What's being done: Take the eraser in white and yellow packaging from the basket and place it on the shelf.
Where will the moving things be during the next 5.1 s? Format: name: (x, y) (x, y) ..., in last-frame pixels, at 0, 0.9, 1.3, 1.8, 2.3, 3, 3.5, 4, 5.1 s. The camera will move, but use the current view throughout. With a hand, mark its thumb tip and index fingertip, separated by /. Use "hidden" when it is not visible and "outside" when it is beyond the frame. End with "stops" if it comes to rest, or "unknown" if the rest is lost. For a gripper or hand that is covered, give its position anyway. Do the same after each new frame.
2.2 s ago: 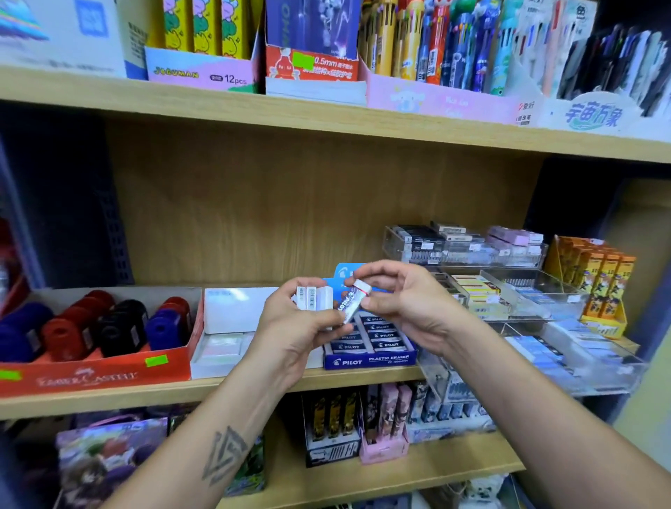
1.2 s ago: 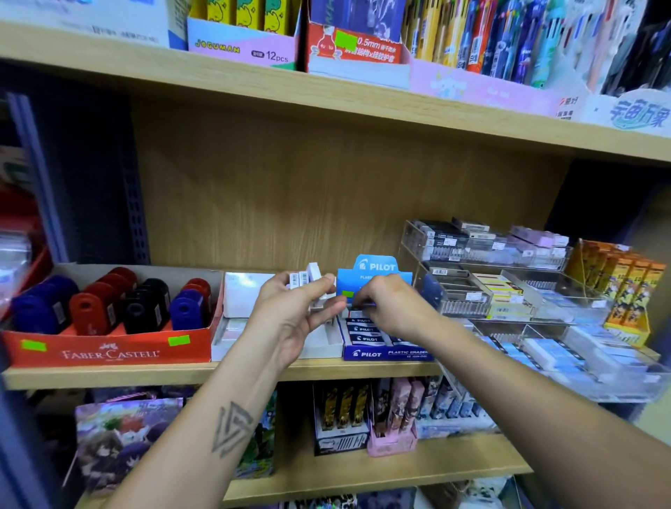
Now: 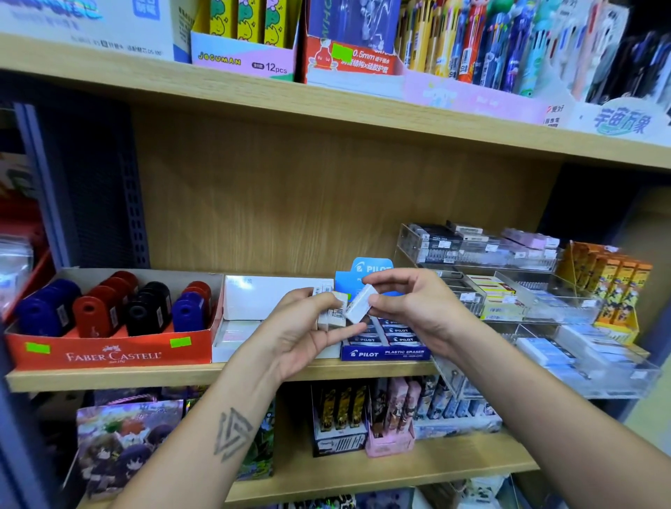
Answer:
white pastel eraser: (361, 303) (320, 302) (312, 328) hidden hidden hidden hidden hidden hidden
white and lilac eraser: (333, 317) (283, 291) (266, 312) (287, 304) (302, 311) (376, 311) (560, 308) (627, 344) (538, 238)
eraser in white and yellow sleeve: (326, 297) (264, 288) (245, 287) (253, 293) (269, 318) (351, 305) (515, 300) (558, 320) hidden
left hand: (344, 308)/(346, 299) (303, 308)/(290, 285) (271, 311)/(272, 288) (283, 321)/(279, 296) (288, 312)/(301, 306) (382, 304)/(389, 308) (521, 306)/(521, 297) (550, 320)/(556, 312) (494, 236)/(500, 246)
right hand: (370, 305)/(366, 287) (330, 314)/(336, 302) (326, 324)/(324, 318) (328, 320)/(323, 321) (309, 295)/(304, 290) (389, 317)/(374, 292) (580, 328)/(583, 312) (641, 354)/(636, 345) (533, 241)/(537, 234)

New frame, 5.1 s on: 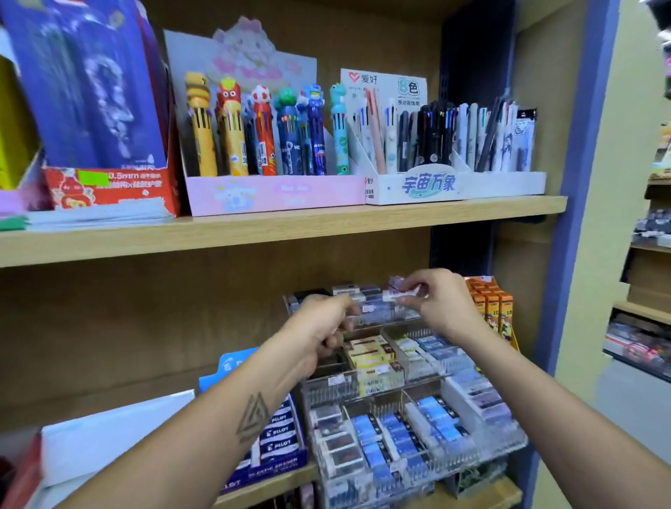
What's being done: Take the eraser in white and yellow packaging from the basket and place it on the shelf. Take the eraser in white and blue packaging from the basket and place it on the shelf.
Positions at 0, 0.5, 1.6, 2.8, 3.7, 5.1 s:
eraser in white and yellow sleeve: hidden (343, 298) (378, 283) hidden hidden hidden
left hand: (348, 307)/(358, 314) (351, 311)/(344, 295) (350, 302)/(346, 295) outside outside outside
right hand: (395, 298)/(398, 289) (393, 292)/(374, 290) (384, 284)/(381, 278) outside outside outside

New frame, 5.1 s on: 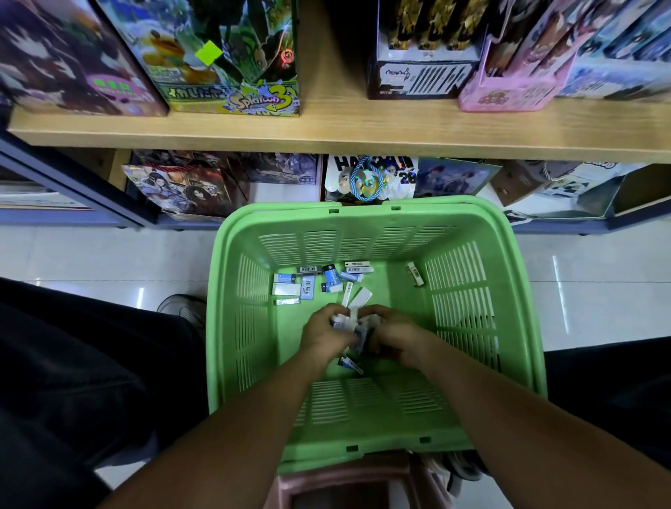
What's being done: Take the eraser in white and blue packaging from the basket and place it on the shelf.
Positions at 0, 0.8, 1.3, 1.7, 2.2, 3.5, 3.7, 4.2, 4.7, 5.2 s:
plain white eraser: hidden (369, 308) (414, 258) (458, 139) hidden hidden hidden hidden hidden hidden
eraser in sky-blue sleeve: hidden (356, 325) (390, 275) (417, 175) hidden hidden hidden hidden hidden hidden
pale green eraser: hidden hidden (373, 258) (391, 148) hidden hidden hidden hidden hidden hidden
pale green and white eraser: hidden hidden (351, 296) (347, 210) hidden hidden hidden hidden hidden hidden
white and blue eraser with barcode: (343, 322) (340, 296) (349, 254) (347, 140) hidden hidden hidden hidden hidden hidden
left hand: (359, 338)/(351, 316) (370, 315)/(361, 291) (385, 294)/(388, 254) (402, 207)/(414, 143) unknown
right hand: (369, 349)/(356, 320) (374, 340)/(351, 295) (404, 287)/(392, 249) (457, 176)/(448, 121) unknown

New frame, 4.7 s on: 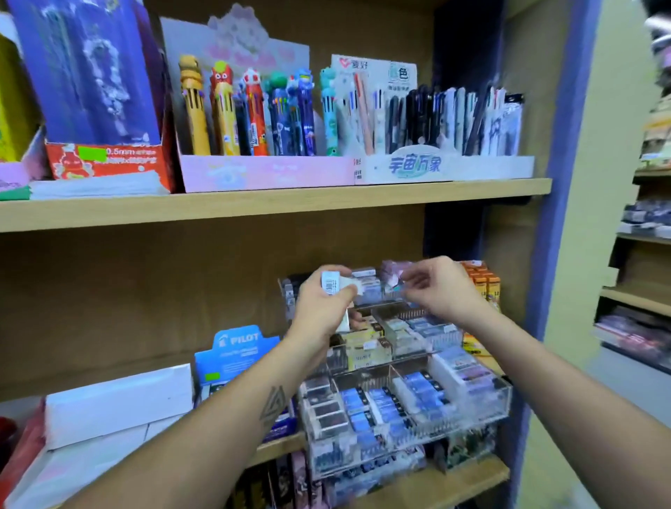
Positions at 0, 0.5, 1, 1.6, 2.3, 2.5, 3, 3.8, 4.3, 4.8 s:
eraser in sky-blue sleeve: (394, 281) (416, 316) hidden hidden hidden hidden hidden hidden hidden hidden
pale green eraser: (352, 285) (360, 298) (364, 300) (350, 283) (164, 411) (139, 426) (152, 441) hidden hidden hidden
pale green and white eraser: (343, 321) (346, 330) (344, 328) (322, 304) (104, 408) (73, 397) (83, 417) (109, 390) hidden hidden
pale pink eraser: hidden hidden hidden hidden hidden hidden hidden (42, 415) outside (16, 402)
white and blue eraser with barcode: (330, 282) (341, 291) (341, 291) (305, 275) (60, 389) (16, 381) (35, 400) outside outside outside
left hand: (354, 293)/(354, 280) (357, 303)/(360, 290) (364, 307)/(364, 291) (330, 289)/(332, 272) (110, 392)/(101, 370) (70, 389)/(64, 363) (79, 419)/(76, 379) (18, 422)/(28, 384) outside (12, 425)/(18, 396)
right hand: (403, 297)/(402, 287) (420, 316)/(408, 312) (427, 308)/(417, 307) (351, 298)/(347, 283) (175, 415)/(171, 404) (159, 421)/(156, 412) (173, 441)/(165, 435) (120, 410)/(111, 393) (91, 433)/(86, 431) (86, 420)/(83, 432)

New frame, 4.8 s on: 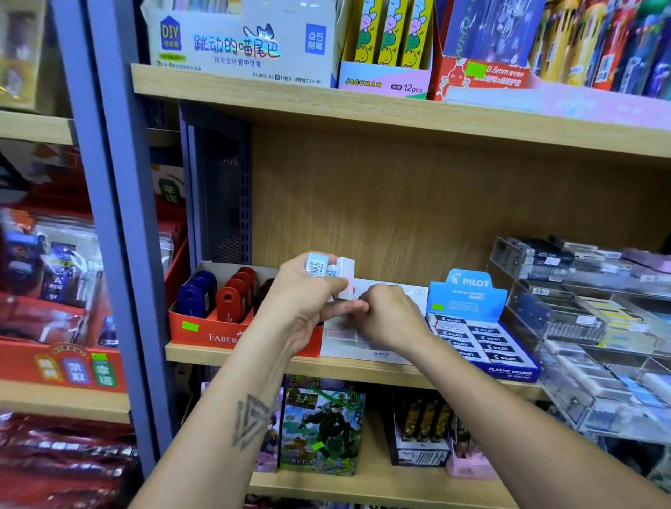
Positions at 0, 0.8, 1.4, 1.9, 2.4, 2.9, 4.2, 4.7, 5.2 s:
pale pink eraser: (345, 274) (353, 317) (343, 298) (356, 293) hidden hidden hidden hidden hidden
small eraser in blue and white sleeve: hidden (333, 274) (358, 281) (364, 275) (337, 263) (339, 270) (652, 330) (620, 385) hidden
white and blue eraser with barcode: (317, 264) (306, 263) (319, 265) (328, 277) (318, 257) (315, 264) (621, 318) (606, 328) (621, 346)
left hand: (344, 289)/(344, 270) (331, 288)/(339, 267) (349, 292)/(365, 268) (358, 277)/(366, 261) (343, 279)/(343, 258) (343, 287)/(338, 266) (655, 356)/(647, 334) (624, 352)/(618, 337) (604, 357)/(622, 342)
right hand: (359, 307)/(356, 315) (360, 321)/(367, 308) (384, 301)/(374, 298) (363, 306)/(370, 301) (389, 307)/(389, 306) (347, 327)/(358, 334) (654, 336)/(649, 318) (623, 397)/(614, 384) (638, 338)/(616, 321)

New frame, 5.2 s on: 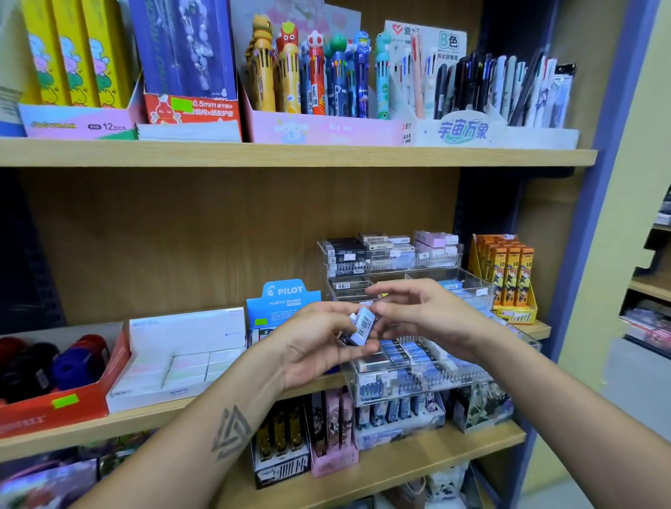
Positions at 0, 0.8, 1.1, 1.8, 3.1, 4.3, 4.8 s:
white and blue eraser with barcode: (363, 325) (410, 236) (401, 243) (402, 239) (402, 239) hidden hidden
small eraser in blue and white sleeve: (346, 334) (367, 259) (369, 263) (390, 285) hidden hidden hidden
left hand: (359, 337)/(375, 319) (369, 264)/(376, 260) (365, 273)/(370, 265) (397, 297)/(386, 286) (370, 340)/(384, 340) outside outside
right hand: (377, 314)/(368, 302) (420, 240)/(418, 234) (421, 243)/(412, 240) (400, 288)/(402, 286) (407, 367)/(414, 353) outside outside

